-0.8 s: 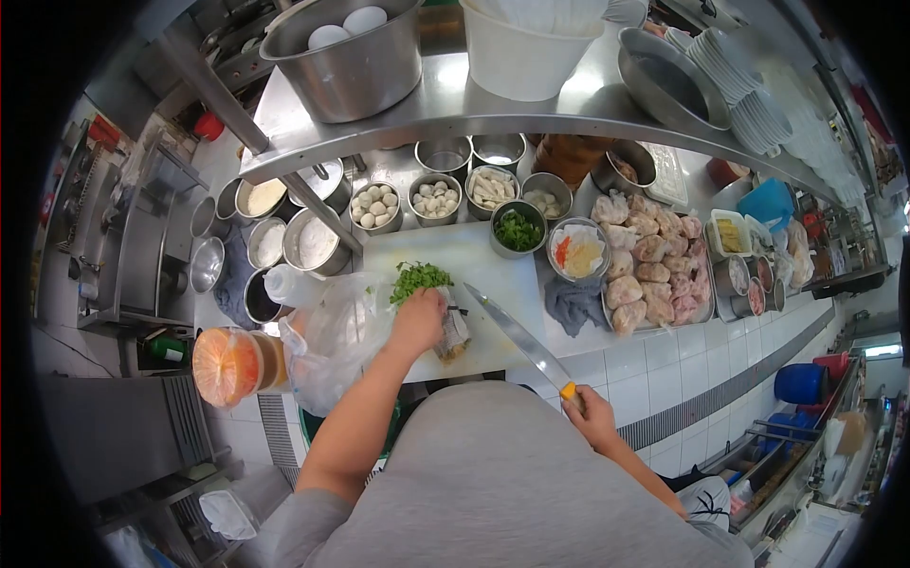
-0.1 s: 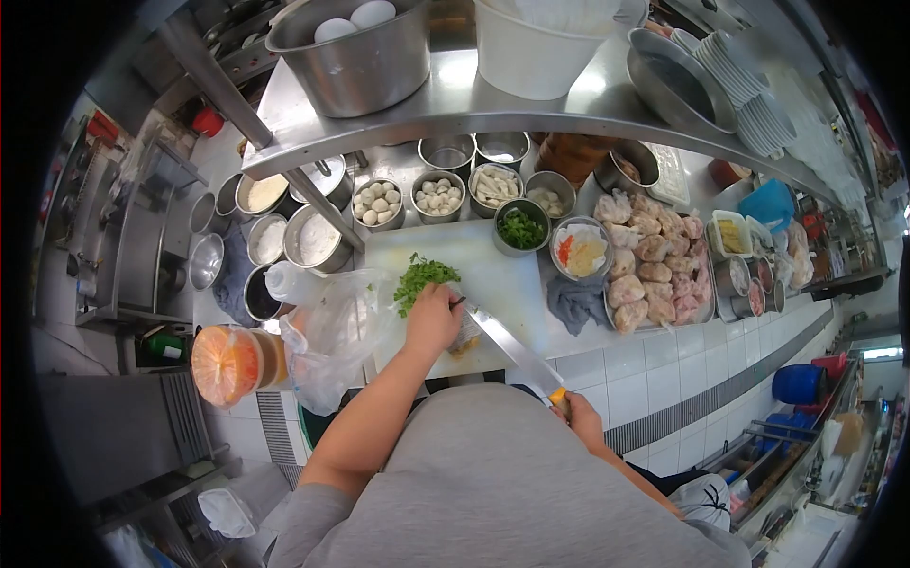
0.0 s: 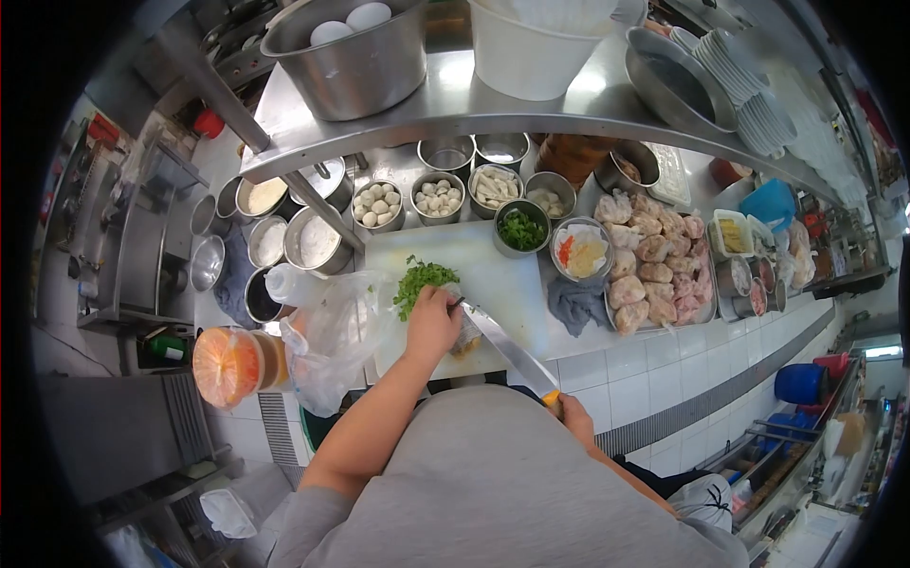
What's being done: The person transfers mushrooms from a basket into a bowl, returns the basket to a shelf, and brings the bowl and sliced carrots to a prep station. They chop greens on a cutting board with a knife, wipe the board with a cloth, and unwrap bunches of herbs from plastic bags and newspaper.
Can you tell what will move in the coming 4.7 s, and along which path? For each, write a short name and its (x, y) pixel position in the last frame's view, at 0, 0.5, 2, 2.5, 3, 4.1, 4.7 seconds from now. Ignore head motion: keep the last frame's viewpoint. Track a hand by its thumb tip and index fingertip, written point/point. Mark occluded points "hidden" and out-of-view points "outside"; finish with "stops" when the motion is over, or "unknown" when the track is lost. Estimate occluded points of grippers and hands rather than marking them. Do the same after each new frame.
long knife with yellow handle: (515, 356) (515, 296) (511, 303) stops
loose bunch of green herbs: (422, 287) (430, 283) (423, 299) (438, 311) (418, 313) (427, 321) (441, 317)
newspaper-wrapped herb bunch: hidden hidden hidden (454, 298) (450, 308) (481, 298) (484, 305)
outer newspaper sheet: (465, 329) (468, 311) (432, 331) (399, 344) (384, 350) stops
left hand: (458, 306)/(451, 300) (448, 314)/(442, 310) (441, 345)/(412, 319) (373, 352)/(360, 338) (420, 326)/(413, 328) (422, 329)/(399, 316) (456, 332)/(421, 309)
right hand: (547, 407)/(560, 391) (545, 348)/(556, 333) (468, 343)/(467, 320) (473, 345)/(483, 322) (463, 349)/(474, 322) (480, 325)/(505, 289) (489, 321)/(494, 301)

